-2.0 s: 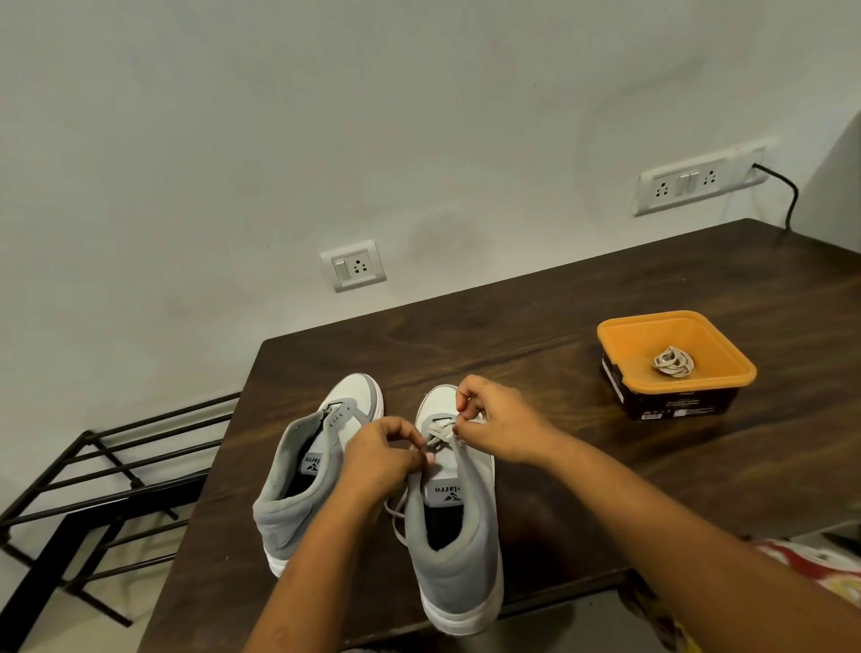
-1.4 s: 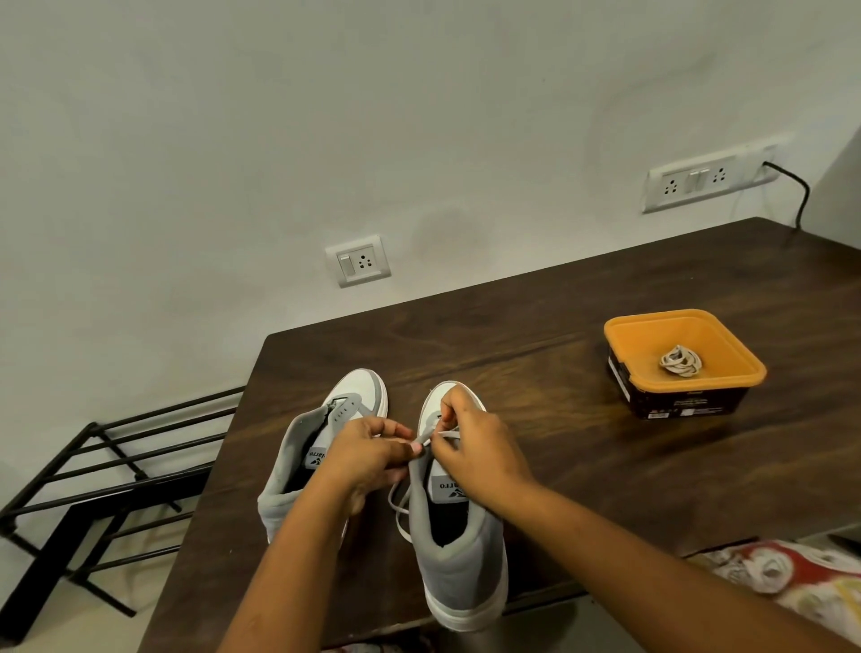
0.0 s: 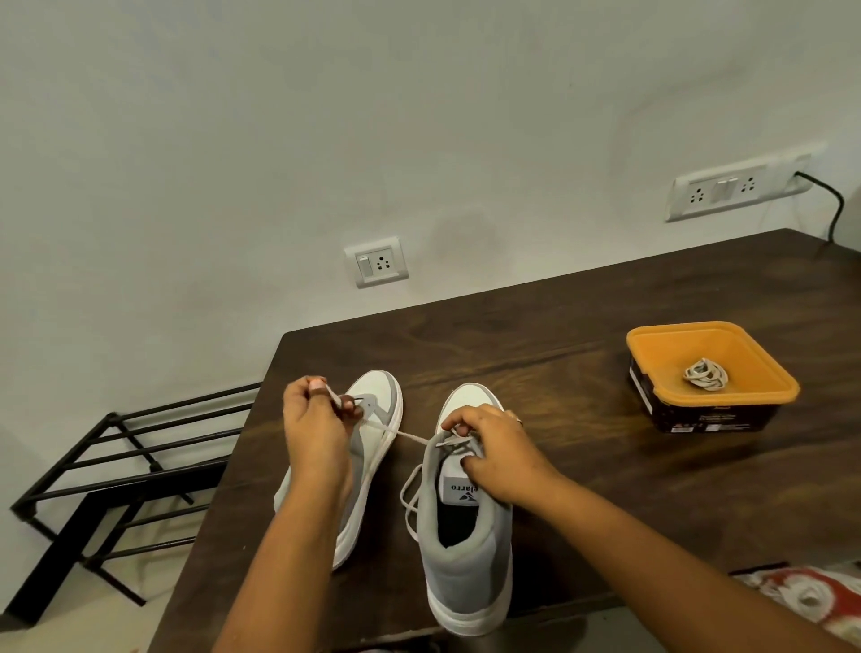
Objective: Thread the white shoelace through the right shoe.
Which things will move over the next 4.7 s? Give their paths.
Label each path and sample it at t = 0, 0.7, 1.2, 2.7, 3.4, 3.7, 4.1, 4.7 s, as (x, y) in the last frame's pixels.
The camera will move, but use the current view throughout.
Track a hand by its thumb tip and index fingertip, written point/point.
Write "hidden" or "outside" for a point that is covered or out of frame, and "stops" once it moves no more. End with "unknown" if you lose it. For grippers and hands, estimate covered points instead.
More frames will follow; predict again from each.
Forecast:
white shoelace: (425, 442) (453, 445) (439, 435) (452, 430) (468, 430) (476, 440) (478, 437) (483, 441)
left hand: (314, 380)/(330, 375) (430, 456)/(438, 459) (376, 390)/(387, 410) (378, 408)/(386, 433) (461, 424)/(470, 418) (471, 432)/(472, 426) (470, 429)/(472, 431) (481, 429)/(482, 437)
right hand: (470, 454)/(437, 426) (469, 456)/(451, 423) (450, 436)/(441, 419) (499, 384)/(491, 396) (466, 427)/(479, 427) (483, 460)/(483, 452) (490, 460)/(481, 450) (483, 460)/(487, 447)

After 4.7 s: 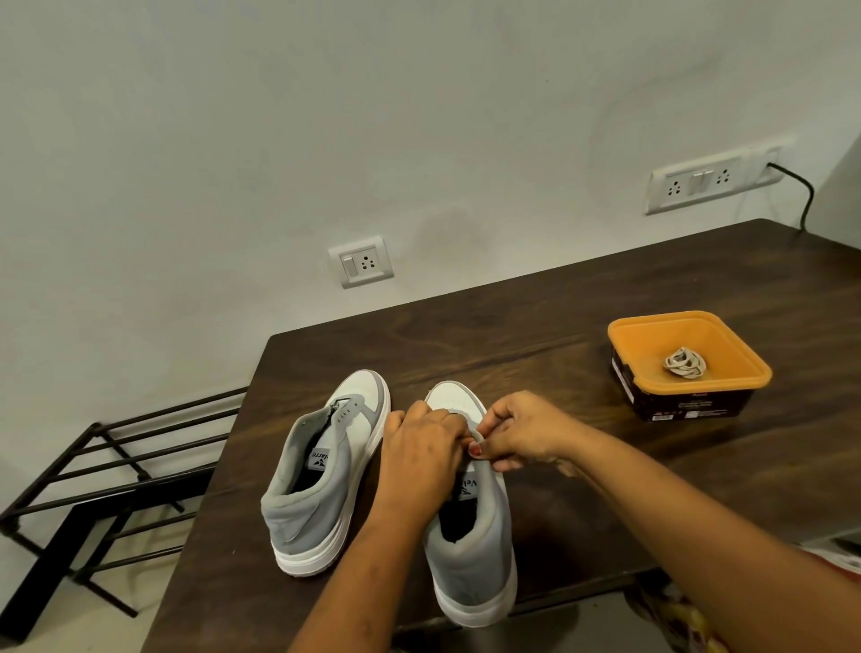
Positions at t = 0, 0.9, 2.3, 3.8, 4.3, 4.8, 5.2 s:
left hand: (466, 425)/(467, 432) (466, 431)/(469, 426) (433, 436)/(452, 420) (383, 429)/(403, 440) (387, 455)/(402, 463) (431, 439)/(440, 446) (406, 438)/(422, 448)
right hand: (469, 455)/(472, 442) (468, 456)/(473, 444) (522, 356)/(510, 354) (524, 427)/(519, 445) (520, 436)/(514, 447) (481, 435)/(478, 447) (496, 430)/(493, 445)

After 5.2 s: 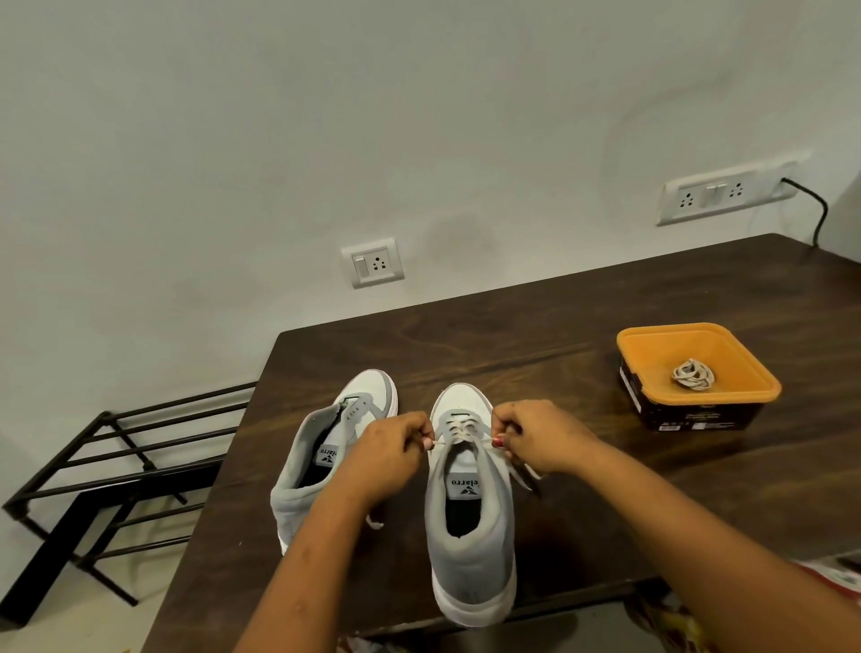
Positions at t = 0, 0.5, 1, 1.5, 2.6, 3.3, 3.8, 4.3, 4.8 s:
white shoelace: (463, 432) (480, 431) (463, 420) (433, 402) (437, 414) (458, 428) stops
left hand: (415, 438)/(430, 448) (458, 417)/(462, 415) (444, 375)/(463, 398) (407, 357)/(437, 369) (417, 373)/(428, 375) (366, 393)/(374, 398) (454, 436)/(455, 436) (435, 433)/(445, 437) (427, 434)/(443, 446)
right hand: (504, 434)/(501, 448) (523, 401)/(514, 399) (470, 380)/(430, 356) (435, 408)/(452, 432) (444, 441)/(452, 443) (564, 403)/(548, 408) (485, 434)/(470, 426) (499, 430)/(480, 436) (496, 421)/(492, 444)

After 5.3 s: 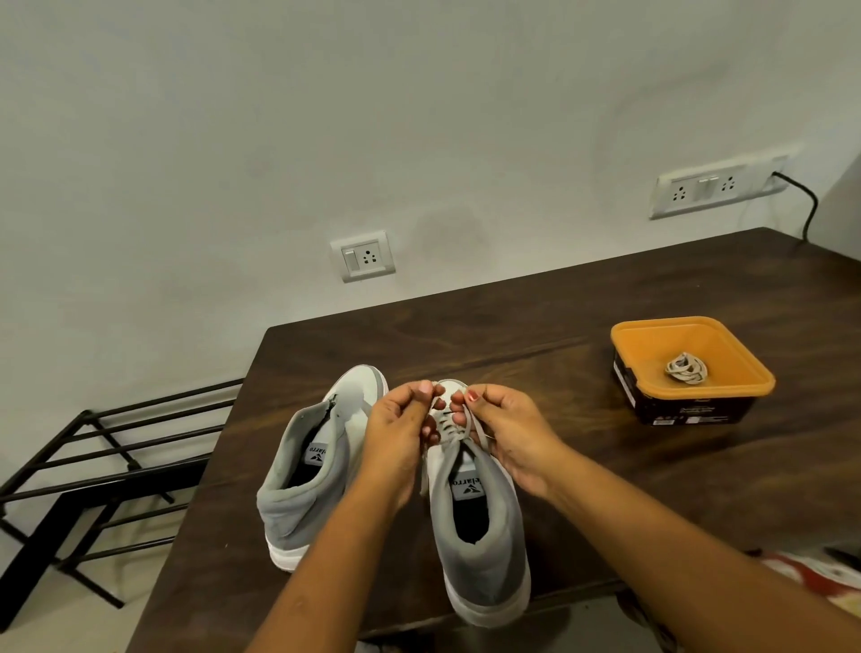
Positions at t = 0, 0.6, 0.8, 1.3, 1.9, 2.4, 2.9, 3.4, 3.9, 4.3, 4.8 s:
left hand: (430, 383)/(450, 386) (455, 405)/(448, 391) (455, 412)/(457, 412) (445, 409)/(437, 413) (452, 401)/(446, 408) (450, 407)/(447, 412) (440, 399)/(435, 409) (427, 404)/(425, 408) (409, 402)/(408, 415) (403, 407)/(397, 420) (416, 414)/(417, 417)
right hand: (463, 394)/(446, 401) (458, 415)/(457, 407) (462, 420)/(459, 407) (449, 428)/(436, 407) (462, 436)/(455, 443) (465, 417)/(456, 402) (475, 405)/(469, 405) (515, 407)/(503, 396) (536, 409)/(527, 405) (541, 418)/(537, 408) (513, 366)/(503, 347)

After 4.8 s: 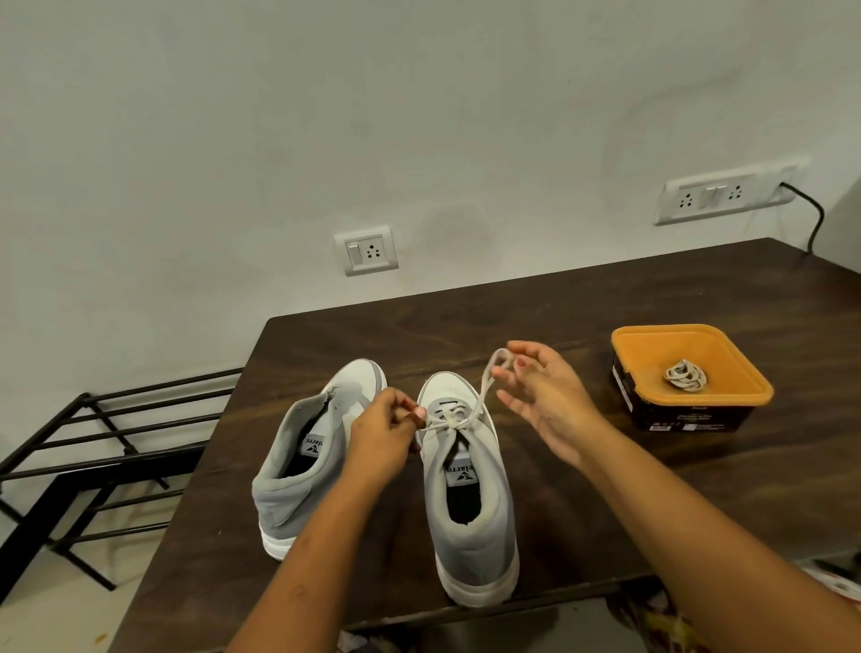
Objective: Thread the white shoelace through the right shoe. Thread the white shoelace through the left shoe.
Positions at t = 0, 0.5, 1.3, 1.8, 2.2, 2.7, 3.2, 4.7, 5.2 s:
grey and white sneaker: (467, 493) (466, 494) (494, 419) (517, 419) stops
grey and white sneaker: (315, 456) (315, 456) (315, 456) (315, 456) (315, 456) (315, 456) (323, 449) (392, 510) (392, 510)
white shoelace: (461, 413) (498, 359) stops
white shoelace: (685, 376) (685, 376) (685, 376) (685, 376) (671, 357) (654, 335) (442, 359) (410, 400) (419, 404)
left hand: (414, 411)/(414, 413) (447, 442)/(427, 435) (471, 405)/(461, 415) (513, 384)/(504, 360) (638, 386)/(631, 347) (586, 378)/(572, 346) (343, 418)/(308, 407) (394, 382)/(404, 377) (310, 346)/(359, 357)
right hand: (512, 366)/(504, 347) (465, 449)/(469, 405) (524, 417)/(524, 403) (592, 343)/(584, 348) (675, 379)/(671, 367) (658, 343)/(655, 332) (436, 374)/(440, 359) (410, 385)/(403, 392) (433, 378)/(451, 406)

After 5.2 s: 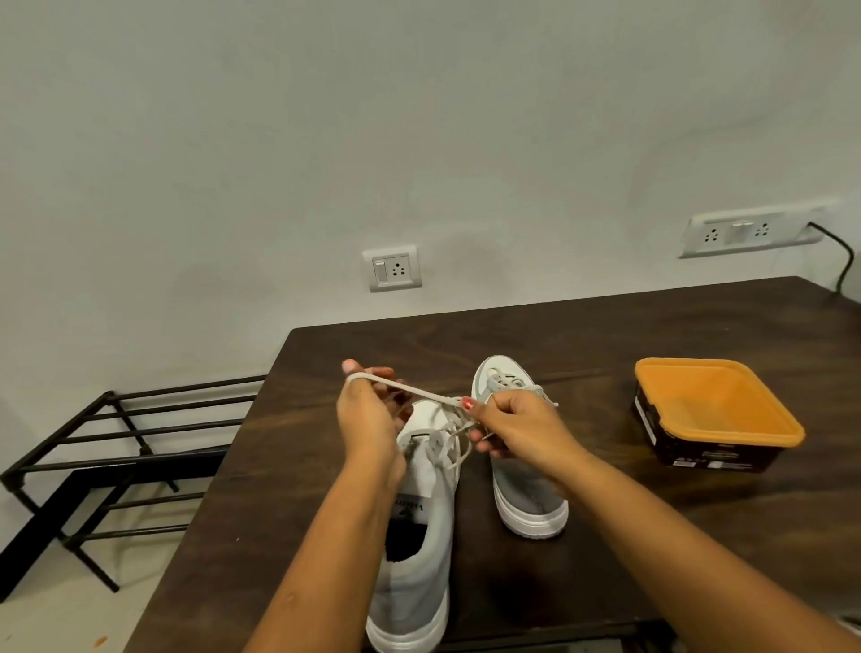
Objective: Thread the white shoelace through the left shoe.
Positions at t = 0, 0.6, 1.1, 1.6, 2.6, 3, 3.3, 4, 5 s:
white shoelace: (448, 424) (452, 453) (485, 456) (485, 436) (469, 410) (474, 485) (515, 493) (494, 519) (503, 530)
left hand: (343, 360)/(390, 373) (437, 425)/(435, 424) (443, 431)/(445, 432) (435, 406)/(458, 412) (320, 357)/(341, 354) (378, 361)/(395, 349) (517, 442)/(535, 433) (447, 401)/(468, 343) (429, 450)/(429, 457)
right hand: (461, 398)/(479, 428) (482, 448)/(473, 442) (501, 452)/(514, 447) (487, 387)/(494, 411) (482, 417)/(474, 439) (496, 452)/(473, 440) (474, 370)/(444, 413) (471, 378)/(454, 397) (452, 434)/(458, 451)

